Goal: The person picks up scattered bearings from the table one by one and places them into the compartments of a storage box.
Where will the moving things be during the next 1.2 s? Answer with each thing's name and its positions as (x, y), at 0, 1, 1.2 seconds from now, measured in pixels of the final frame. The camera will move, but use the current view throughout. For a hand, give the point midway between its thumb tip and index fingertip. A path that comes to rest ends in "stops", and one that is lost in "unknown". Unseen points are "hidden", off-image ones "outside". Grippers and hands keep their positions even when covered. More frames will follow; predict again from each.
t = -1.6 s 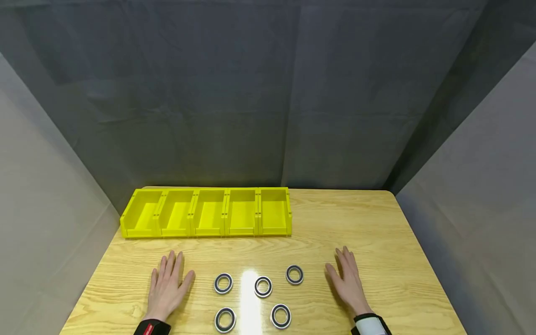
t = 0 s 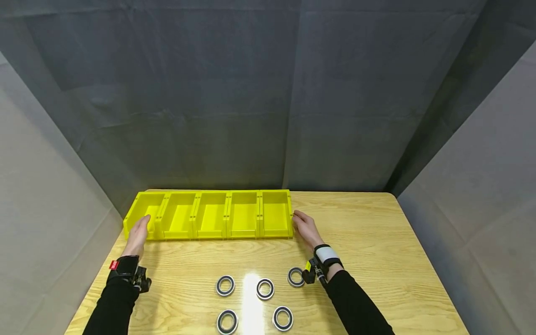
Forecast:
left hand: (149, 214) (162, 215) (162, 215)

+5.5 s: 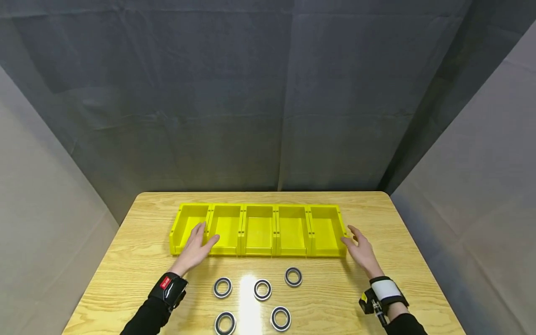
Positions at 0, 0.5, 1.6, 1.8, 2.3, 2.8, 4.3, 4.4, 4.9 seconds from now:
black and silver ring bearing: (293, 276) (293, 276) (293, 276) (293, 276) (292, 277) (292, 276) (318, 266) (320, 263) (331, 248)
left hand: (214, 228) (229, 224) (234, 223) stops
right hand: (346, 230) (333, 242) (291, 273) (289, 275) (288, 276) (289, 277) (312, 264) (314, 262) (324, 246)

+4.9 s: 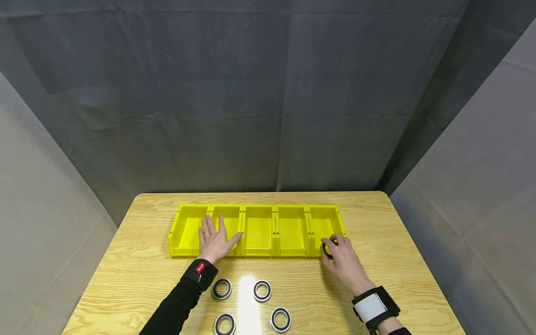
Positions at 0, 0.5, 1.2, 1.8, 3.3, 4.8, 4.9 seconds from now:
black and silver ring bearing: (331, 248) (329, 237) (324, 226) (323, 229) (323, 233) stops
right hand: (323, 247) (323, 235) (319, 225) (317, 227) (319, 230) (317, 240) (314, 244)

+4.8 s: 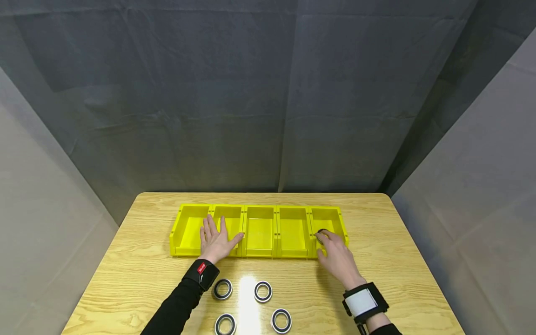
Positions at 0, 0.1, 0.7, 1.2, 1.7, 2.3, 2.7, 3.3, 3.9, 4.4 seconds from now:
black and silver ring bearing: (281, 321) (281, 321) (281, 321) (281, 321) (281, 321) (280, 321) (281, 322) (282, 314) (293, 270) (296, 241)
right hand: (318, 241) (316, 245) (300, 274) (285, 303) (277, 323) (272, 326) (270, 326) (276, 316) (287, 271) (290, 241)

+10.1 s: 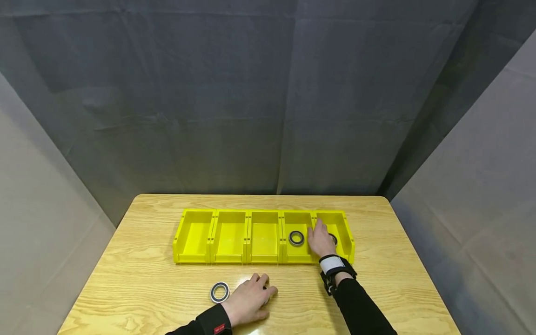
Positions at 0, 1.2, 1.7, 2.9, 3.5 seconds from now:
black and silver ring bearing: (261, 293) (261, 292) (261, 291) (263, 262) (265, 243)
left hand: (274, 302) (268, 301) (267, 300) (271, 265) (272, 247)

